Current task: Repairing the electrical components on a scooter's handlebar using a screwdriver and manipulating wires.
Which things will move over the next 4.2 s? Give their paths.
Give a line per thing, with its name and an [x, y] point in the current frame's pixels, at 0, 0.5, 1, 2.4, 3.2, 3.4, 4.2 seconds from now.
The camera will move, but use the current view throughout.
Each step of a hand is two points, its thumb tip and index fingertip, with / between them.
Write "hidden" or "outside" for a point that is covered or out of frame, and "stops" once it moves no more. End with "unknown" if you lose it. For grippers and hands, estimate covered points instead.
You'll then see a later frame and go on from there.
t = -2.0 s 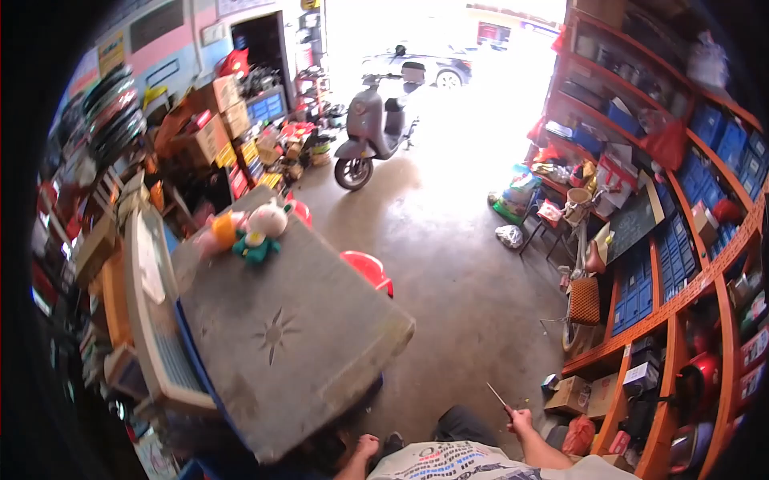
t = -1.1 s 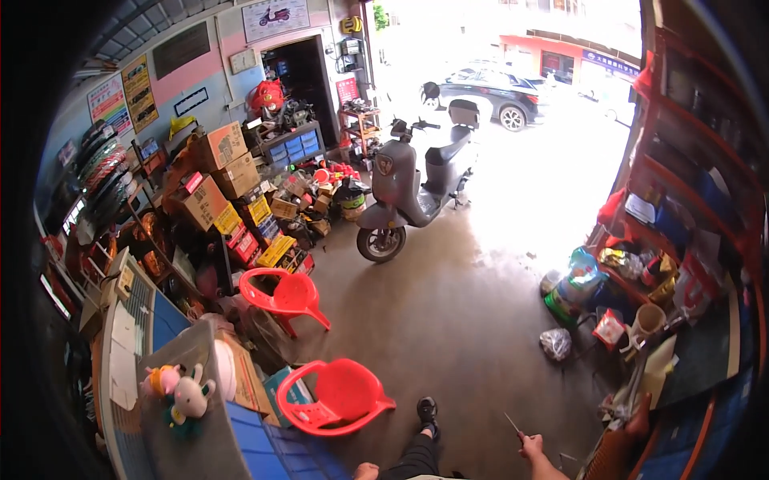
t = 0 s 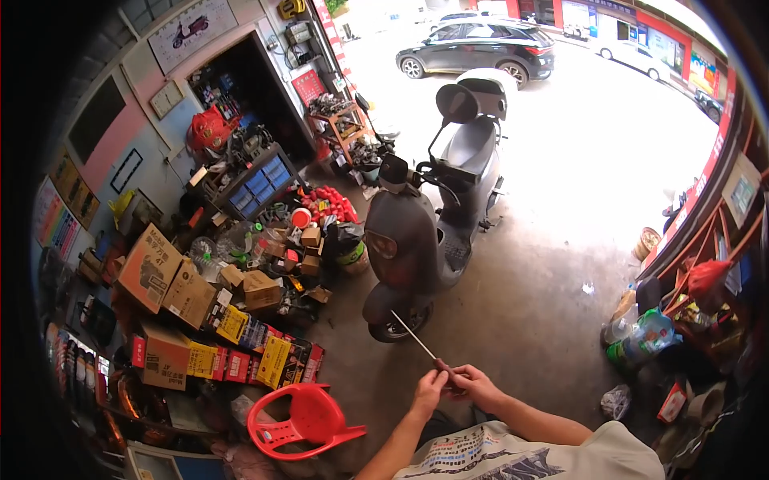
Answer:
long screwdriver with dark red handle: [430, 354] [415, 296] [420, 248] [424, 234] [427, 233] [428, 233] hidden
left hand: [445, 373]/[451, 372] [411, 312]/[413, 309] [399, 279]/[404, 274] [405, 257]/[414, 257] stops
right hand: [455, 375]/[450, 375] [435, 287]/[433, 287] [427, 234]/[426, 236] [441, 206]/[440, 209] stops

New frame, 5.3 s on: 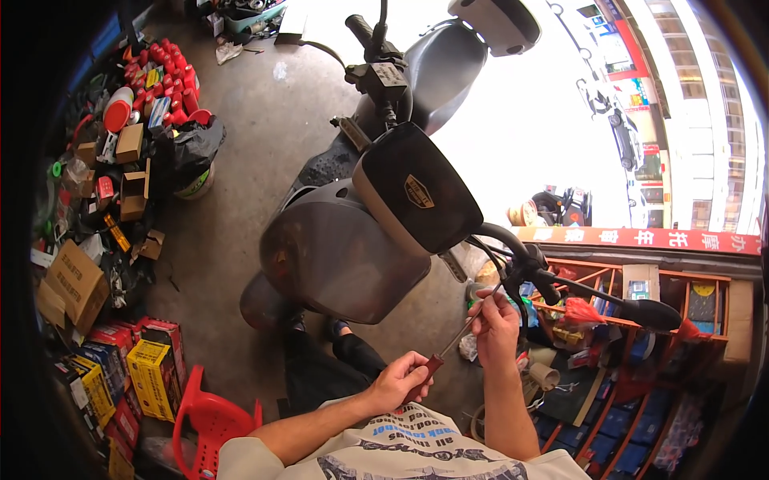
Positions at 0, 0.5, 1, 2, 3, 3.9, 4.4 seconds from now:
long screwdriver with dark red handle: [453, 342] [452, 339] [447, 333] [435, 323] [428, 318] stops
left hand: [429, 370]/[431, 369] [428, 363]/[434, 368] [426, 361]/[427, 359] [422, 350]/[415, 347] [416, 339]/[416, 341] [423, 343]/[423, 336] [423, 341]/[423, 332]
right hand: [490, 297]/[481, 294] [488, 296]/[478, 292] [485, 293]/[475, 289] [539, 288]/[552, 270] [516, 272]/[537, 246] [515, 272]/[536, 246] unknown

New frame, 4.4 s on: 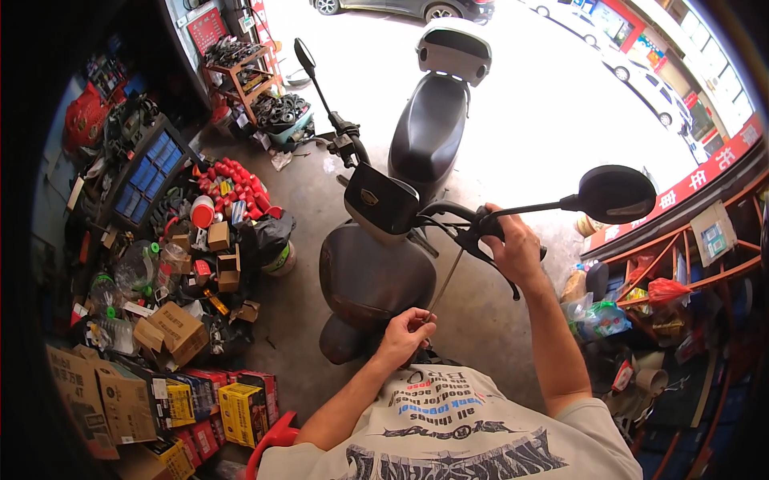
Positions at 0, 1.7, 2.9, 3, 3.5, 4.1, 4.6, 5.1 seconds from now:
long screwdriver with dark red handle: [434, 305] [438, 303] [442, 301] [444, 299] [445, 300] [447, 303] [450, 304] [441, 306]
left hand: [431, 322]/[435, 317] [431, 322]/[438, 317] [436, 319]/[442, 313] [436, 319]/[442, 313] [438, 321]/[442, 314] [432, 317]/[443, 314] [453, 268]/[455, 248] [473, 250]/[480, 236]

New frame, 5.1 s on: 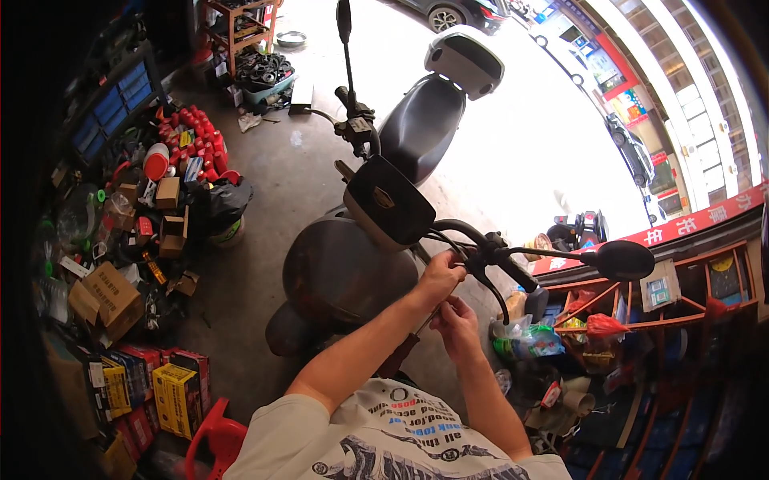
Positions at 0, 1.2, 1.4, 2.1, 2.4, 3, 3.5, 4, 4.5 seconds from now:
long screwdriver with dark red handle: [427, 320] [426, 322] [427, 323] [426, 326] [431, 324] [428, 323] [428, 323] [419, 326] [408, 341]
left hand: [464, 270]/[471, 257] [463, 272]/[470, 253] [463, 273]/[470, 253] [463, 274]/[469, 252] [461, 274]/[467, 252] [461, 274]/[468, 251] [462, 275]/[468, 253] [460, 275]/[464, 260] [453, 274]/[451, 277]
right hand: [447, 301]/[442, 301] [442, 300]/[438, 301] [442, 300]/[438, 301] [443, 301]/[435, 305] [439, 303]/[434, 305] [442, 302]/[435, 305] [441, 302]/[436, 307] [431, 302]/[429, 307] [411, 327]/[414, 332]

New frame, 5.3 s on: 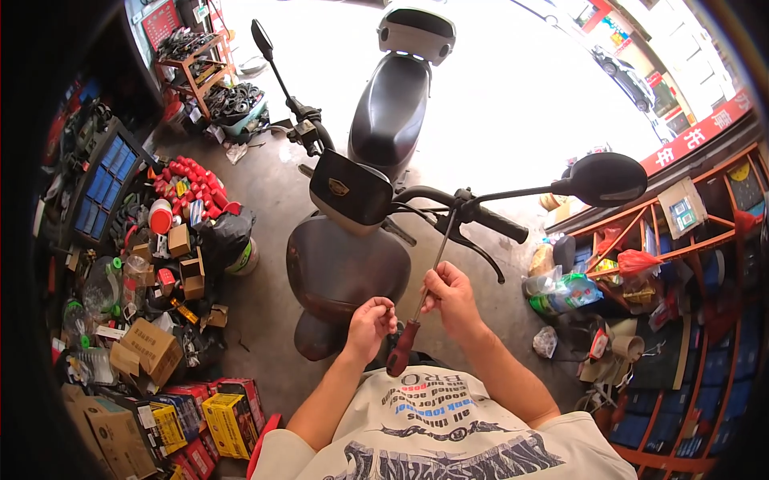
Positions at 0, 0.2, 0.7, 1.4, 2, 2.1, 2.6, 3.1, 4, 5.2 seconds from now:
left hand: [384, 307]/[390, 305] [388, 317]/[395, 315] [389, 324]/[396, 322] [372, 339]/[387, 350] [364, 340]/[391, 355] [366, 339]/[388, 350] [366, 336]/[387, 344] [374, 340]/[395, 343] [383, 340]/[403, 345] [378, 335]/[397, 343]
right hand: [428, 272]/[430, 281] [429, 271]/[431, 280] [428, 267]/[424, 276] [424, 267]/[423, 274] [417, 275]/[416, 284] [419, 277]/[417, 285] [415, 279]/[411, 284] [416, 280]/[414, 286] stops

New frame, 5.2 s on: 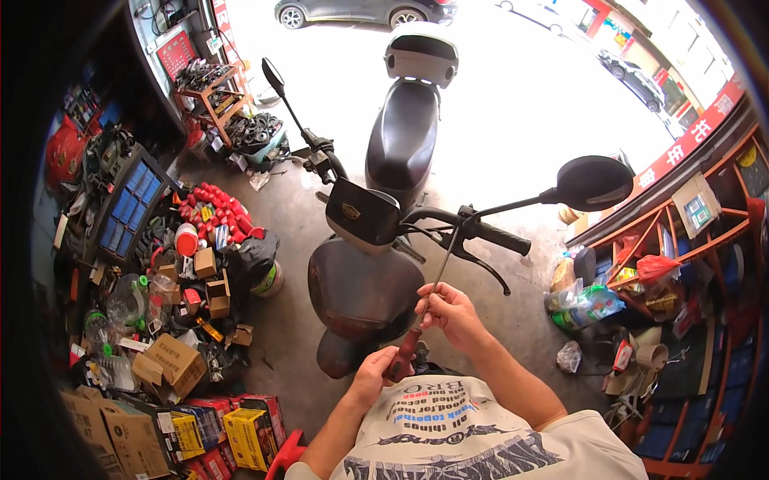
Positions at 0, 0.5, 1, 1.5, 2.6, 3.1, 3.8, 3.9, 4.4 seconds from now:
long screwdriver with dark red handle: [424, 311] [427, 311] [427, 300] [425, 297] [471, 348] [525, 286] [448, 203] [445, 207] [451, 206]
small dark screw: hidden hidden [456, 227] [455, 224] [415, 262] hidden hidden hidden hidden
left hand: [392, 348]/[410, 356] [405, 292]/[406, 284] [448, 233]/[452, 226] [448, 231]/[452, 223] [407, 266]/[412, 263] [440, 313]/[448, 318] [461, 302]/[468, 302] [454, 293]/[461, 294] [456, 284]/[464, 282]
right hand: [432, 291]/[429, 299] [430, 291]/[434, 299] [427, 290]/[424, 295] [422, 287]/[417, 293] [463, 333]/[462, 333] [520, 280]/[516, 286] [462, 213]/[447, 211] [457, 214]/[442, 217] [461, 228]/[454, 229]

